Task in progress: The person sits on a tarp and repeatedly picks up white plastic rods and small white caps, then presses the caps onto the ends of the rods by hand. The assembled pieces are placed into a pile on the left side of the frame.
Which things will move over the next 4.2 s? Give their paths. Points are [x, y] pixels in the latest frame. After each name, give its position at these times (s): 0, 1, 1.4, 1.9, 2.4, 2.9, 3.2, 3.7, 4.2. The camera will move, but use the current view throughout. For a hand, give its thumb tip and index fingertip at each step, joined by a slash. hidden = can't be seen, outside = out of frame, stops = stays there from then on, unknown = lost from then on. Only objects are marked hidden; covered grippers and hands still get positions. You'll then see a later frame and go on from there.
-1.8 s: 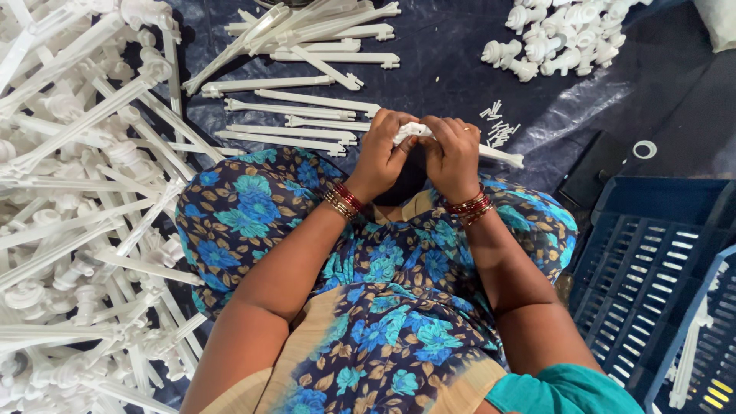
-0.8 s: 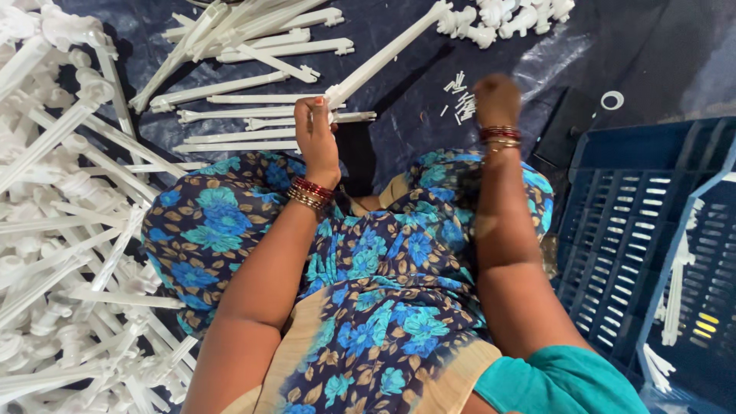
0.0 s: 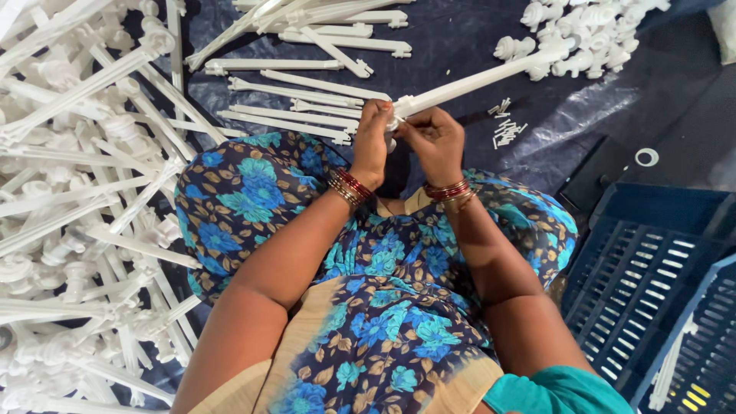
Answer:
white plastic rod: [483, 78] [469, 88] [479, 85] [482, 134] [462, 158] [465, 151] [436, 114] hidden hidden
white plastic cap: [391, 124] [395, 124] [400, 125] [400, 126] [399, 126] [403, 125] [371, 103] hidden hidden
white plastic rod: [345, 41] [345, 41] [345, 41] [345, 41] [345, 41] [345, 41] [345, 41] [340, 35] [468, 20]
left hand: [385, 106]/[391, 111] [392, 124]/[400, 116] [400, 130]/[406, 118] [408, 114]/[411, 119] [420, 124]/[409, 119] [429, 137]/[410, 118] [385, 95]/[364, 92] [357, 96]/[356, 101] [380, 100]/[380, 102]
right hand: [404, 124]/[411, 121] [404, 130]/[411, 131] [413, 132]/[412, 135] [408, 143]/[424, 113] [412, 141]/[417, 124] [412, 129]/[416, 124] [449, 127]/[457, 121] [380, 46]/[374, 25] [493, 58]/[501, 30]

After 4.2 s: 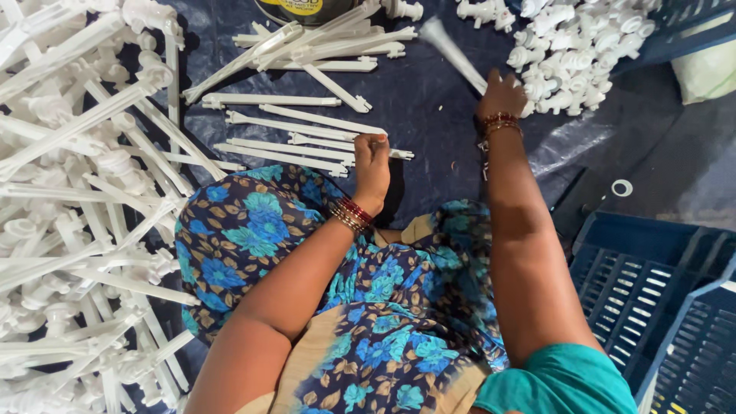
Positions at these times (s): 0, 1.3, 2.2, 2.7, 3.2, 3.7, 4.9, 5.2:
white plastic rod: [460, 62] [482, 160] [479, 178] [476, 178] [472, 180] [478, 181] [466, 131] [467, 115]
white plastic cap: hidden [410, 164] [418, 165] [417, 164] [418, 164] [419, 165] [392, 153] [389, 159]
left hand: [384, 139]/[383, 140] [431, 172]/[421, 157] [436, 173]/[435, 154] [434, 169]/[433, 153] [435, 168]/[432, 150] [432, 169]/[432, 155] [395, 144]/[396, 147] [383, 144]/[388, 141]
right hand: [485, 100]/[492, 75] [465, 161]/[483, 125] [441, 169]/[441, 154] [436, 167]/[435, 154] [436, 169]/[434, 152] [437, 170]/[435, 158] [531, 139]/[533, 138] [488, 145]/[491, 142]

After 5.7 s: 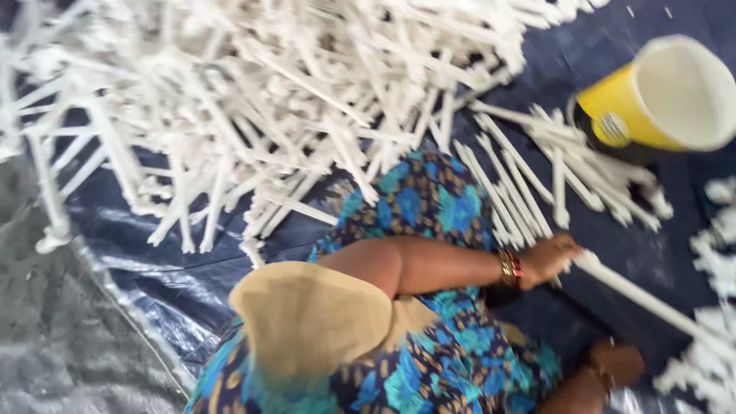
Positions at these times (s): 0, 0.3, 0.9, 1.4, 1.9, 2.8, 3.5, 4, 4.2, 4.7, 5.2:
white plastic rod: [653, 305] [639, 306] [637, 302] [657, 308] [658, 313] outside outside outside outside [683, 257] [713, 316]
white plastic cap: hidden hidden hidden hidden hidden [631, 288] [585, 253] [595, 240] [599, 262] [609, 242] [617, 274]
left hand: [580, 252]/[579, 256] [596, 271]/[589, 279] [616, 277]/[608, 284] [625, 276]/[620, 280] [613, 267]/[609, 273] [648, 262]/[650, 270] [586, 222]/[599, 226] [605, 205]/[610, 204] [611, 238]/[607, 232] [626, 229]/[621, 230] [629, 262]/[625, 266]
right hand: [597, 321]/[607, 328] [386, 298]/[387, 289] [286, 352]/[286, 341] [284, 358]/[280, 349] [285, 354]/[281, 344] [510, 293]/[513, 282] outside unknown

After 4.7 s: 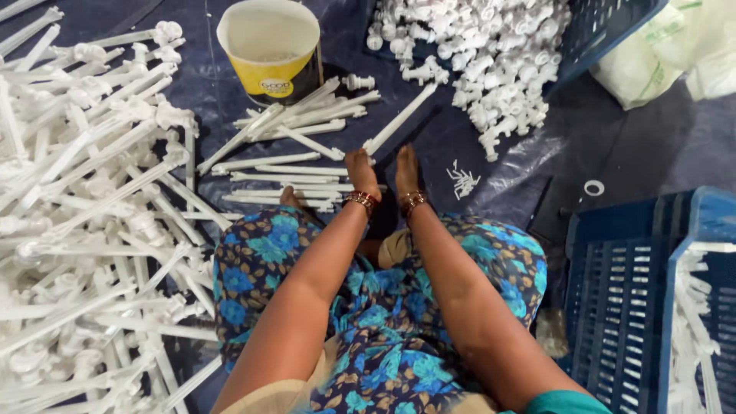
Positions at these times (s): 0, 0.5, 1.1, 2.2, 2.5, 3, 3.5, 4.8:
white plastic rod: [401, 117] [433, 138] [443, 142] [395, 190] [399, 184] [414, 144] [438, 152] [437, 170]
white plastic cap: [369, 160] [377, 184] [382, 187] [388, 201] [389, 204] [371, 190] [375, 199] [379, 189]
tiny white pin: hidden [403, 190] [383, 196] hidden hidden [381, 182] hidden hidden
left hand: [361, 144]/[364, 146] [369, 172]/[374, 174] [372, 178]/[378, 181] [386, 182]/[390, 188] [379, 182]/[383, 185] [361, 184]/[365, 179] [367, 188]/[372, 189] [378, 182]/[380, 188]
right hand: [404, 141]/[410, 134] [406, 191]/[408, 184] [391, 198]/[391, 204] outside outside [388, 191]/[390, 184] [380, 191]/[386, 187] [384, 195]/[390, 188]

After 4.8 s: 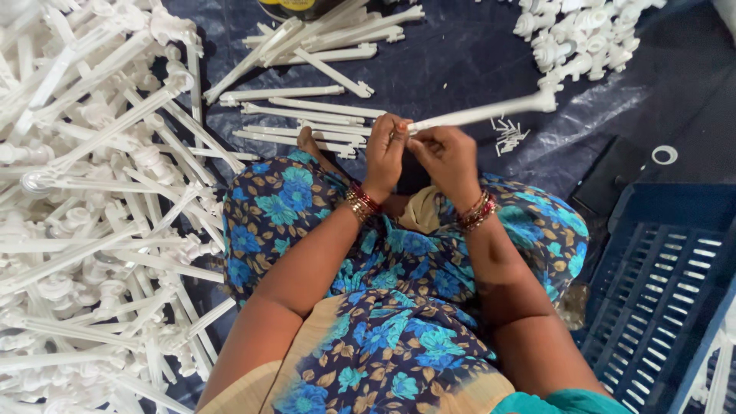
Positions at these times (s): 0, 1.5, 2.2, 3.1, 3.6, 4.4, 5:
white plastic rod: [483, 113] [299, 102] hidden hidden hidden hidden hidden
white plastic cap: [405, 130] [180, 68] hidden hidden hidden hidden hidden
white plastic rod: [328, 107] [328, 107] [470, 51] [448, 37] [448, 85] [460, 150] [460, 146]
left hand: [405, 122]/[407, 127] [335, 104]/[340, 106] [361, 106]/[361, 108] [415, 122]/[408, 104] [394, 119]/[386, 114] [413, 132]/[406, 114] [409, 131]/[406, 119]
right hand: [411, 140]/[420, 132] [389, 118]/[382, 92] [518, 55]/[519, 50] [428, 103]/[424, 91] [445, 115]/[455, 84] [422, 131]/[416, 107] [419, 131]/[415, 116]

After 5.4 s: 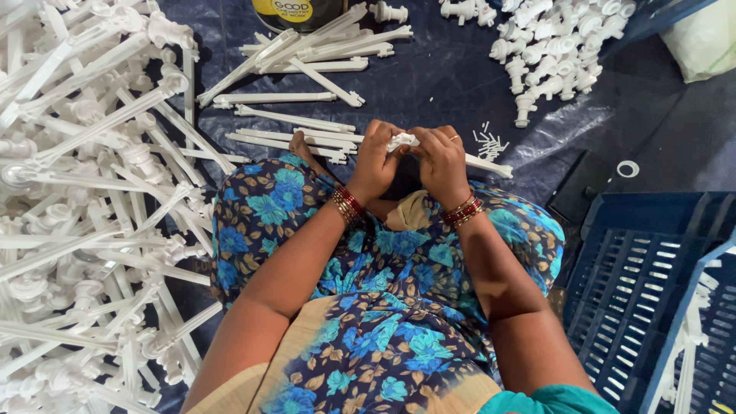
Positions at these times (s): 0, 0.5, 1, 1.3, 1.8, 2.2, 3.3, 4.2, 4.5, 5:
white plastic rod: [461, 158] [472, 150] [435, 94] [438, 119] [426, 112] [447, 109] [458, 96] [459, 98] [440, 112] [436, 90]
white plastic cap: [397, 143] [397, 146] [371, 138] [369, 139] [366, 137] [373, 136] [374, 143] [376, 141] [372, 138] [372, 137]
left hand: [405, 145]/[402, 134] [407, 146]/[402, 135] [364, 124]/[366, 126] [356, 122]/[364, 125] [355, 120]/[365, 126] [360, 119]/[372, 128] [364, 127]/[375, 130] [368, 128]/[377, 130] [356, 134]/[379, 127] [367, 140]/[379, 127]
right hand: [417, 146]/[412, 132] [419, 147]/[411, 130] [491, 126]/[493, 125] [474, 128]/[476, 126] [474, 107]/[476, 103] [475, 103]/[479, 99] [378, 138]/[381, 132] [376, 143]/[382, 143] [384, 141]/[384, 145] [386, 138]/[385, 144]

